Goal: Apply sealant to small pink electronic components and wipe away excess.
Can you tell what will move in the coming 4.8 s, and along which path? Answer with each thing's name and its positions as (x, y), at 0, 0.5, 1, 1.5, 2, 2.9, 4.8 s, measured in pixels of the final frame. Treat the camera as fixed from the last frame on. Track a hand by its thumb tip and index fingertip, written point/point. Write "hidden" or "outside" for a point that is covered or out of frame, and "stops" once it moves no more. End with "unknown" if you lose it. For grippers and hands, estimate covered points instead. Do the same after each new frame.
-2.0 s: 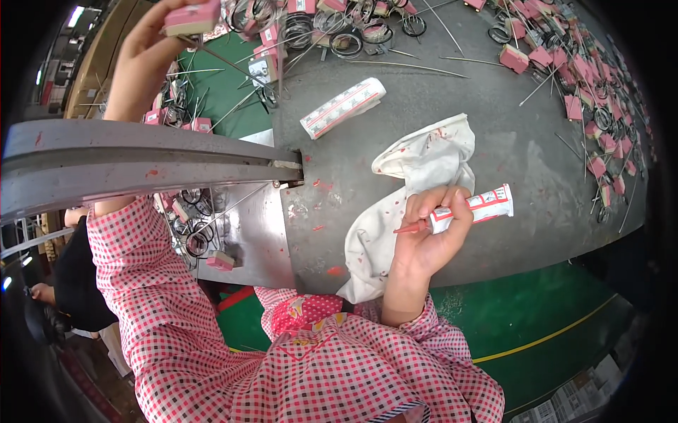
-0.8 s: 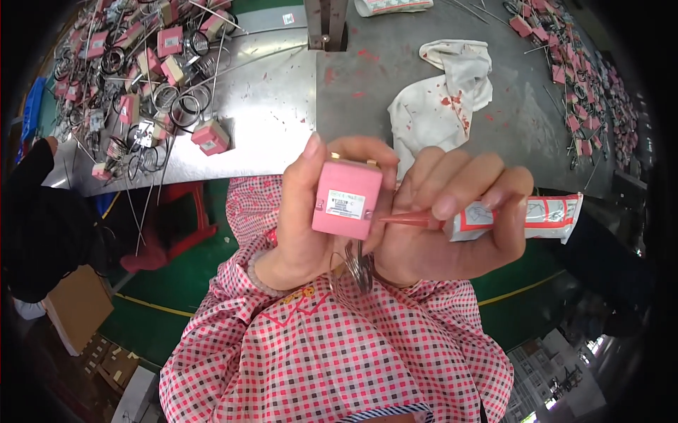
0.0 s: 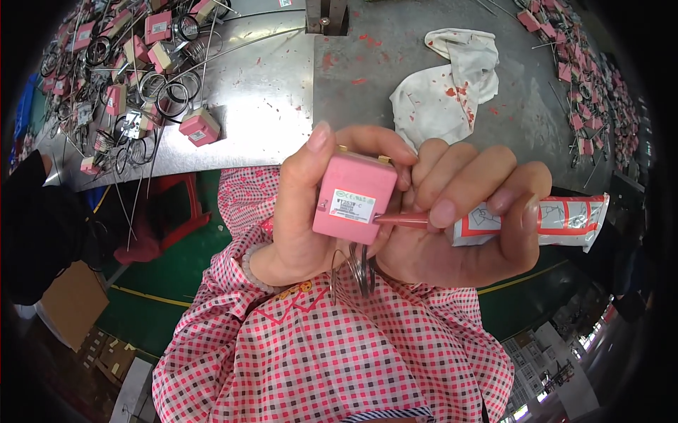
red and white sealant tube with nozzle: (509, 220) (508, 217) (478, 311) (481, 307) (539, 269) (526, 205) (528, 97)
pink thermostat with coiled wire: (354, 199) (353, 200) (352, 190) (349, 168) (356, 136) hidden hidden
left hand: (293, 119)/(403, 146) (294, 120)/(403, 155) (287, 119)/(392, 141) (300, 112)/(383, 121) (348, 173)/(283, 55) (359, 171)/(431, 96) unknown
right hand: (542, 209)/(506, 203) (539, 203)/(504, 199) (500, 328)/(471, 277) (505, 335)/(483, 283) (569, 275)/(534, 251) (514, 170)/(485, 162) (530, 80)/(509, 78)

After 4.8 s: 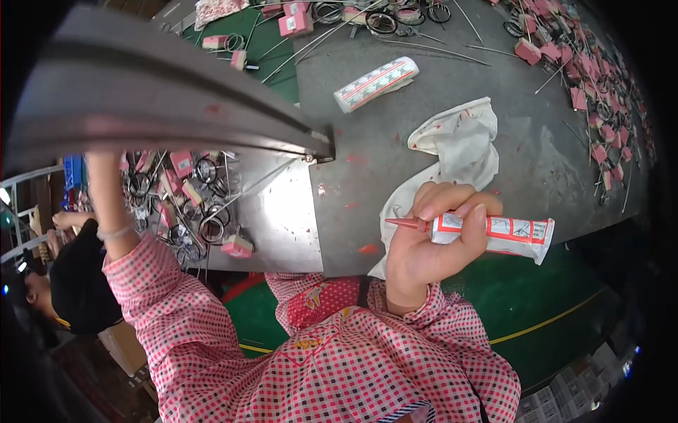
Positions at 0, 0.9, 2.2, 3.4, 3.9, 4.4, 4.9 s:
red and white sealant tube with nozzle: (483, 232) (497, 269) (418, 350) (395, 384) (418, 378) (495, 352) (462, 360)
pink thermostat with coiled wire: hidden (127, 268) (338, 313) (336, 303) (347, 298) (386, 321) (388, 330)
left hand: (130, 101)/(128, 82) (107, 260)/(115, 233) (282, 304)/(365, 275) (282, 293)/(362, 267) (307, 292)/(371, 266) (392, 332)/(394, 292) (386, 332)/(390, 302)
right hand: (488, 210)/(465, 210) (506, 246)/(484, 250) (439, 344)/(412, 339) (405, 376)/(391, 358) (442, 384)/(416, 366) (517, 344)/(494, 341) (470, 352)/(461, 340)

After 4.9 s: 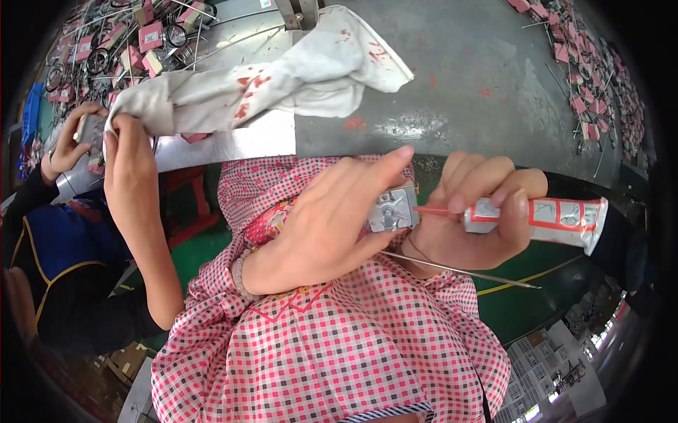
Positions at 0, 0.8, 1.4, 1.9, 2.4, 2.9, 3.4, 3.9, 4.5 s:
red and white sealant tube with nozzle: (519, 217) (494, 213) (492, 211) (492, 205) (482, 180) (434, 51) (406, 59) (408, 66) (410, 65)
pink thermostat with coiled wire: (393, 209) (382, 207) (381, 205) (380, 201) (358, 183) (27, 148) hidden hidden hidden
left hand: (382, 226)/(402, 149) (366, 218)/(389, 139) (371, 219)/(387, 136) (369, 216)/(384, 130) (355, 204)/(354, 117) (37, 138)/(20, 154) unknown
right hand: (530, 198)/(510, 188) (434, 188)/(442, 175) (424, 189)/(437, 178) (434, 182)/(446, 178) (463, 152)/(445, 152) (413, 22)/(408, 33) (384, 42)/(385, 49) (376, 52)/(374, 62) (381, 52)/(377, 60)

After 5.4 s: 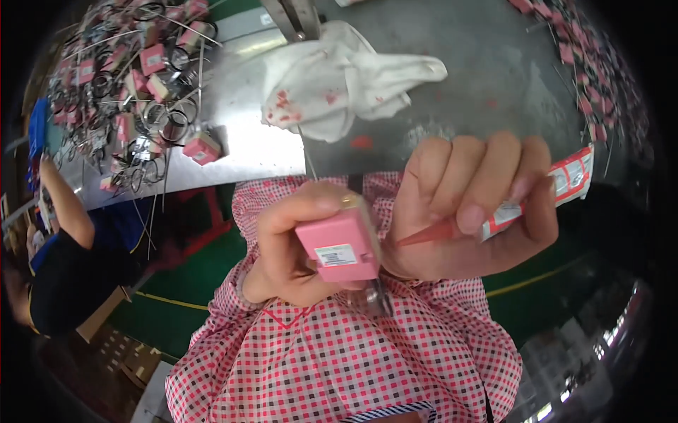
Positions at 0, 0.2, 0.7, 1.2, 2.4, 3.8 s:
red and white sealant tube with nozzle: (519, 203) (507, 255) (473, 254) (483, 250) (464, 308) (501, 228)
pink thermostat with coiled wire: (339, 246) (342, 255) (345, 256) (348, 258) (358, 240) (315, 231)
left hand: (364, 275)/(325, 192) (362, 298)/(324, 212) (360, 299)/(314, 209) (363, 294)/(314, 205) (356, 285)/(327, 191) (274, 269)/(351, 179)
right hand: (552, 186)/(524, 195) (545, 256)/(508, 257) (517, 276)/(476, 265) (523, 252)/(482, 241) (463, 359)/(435, 305) (542, 214)/(502, 214)

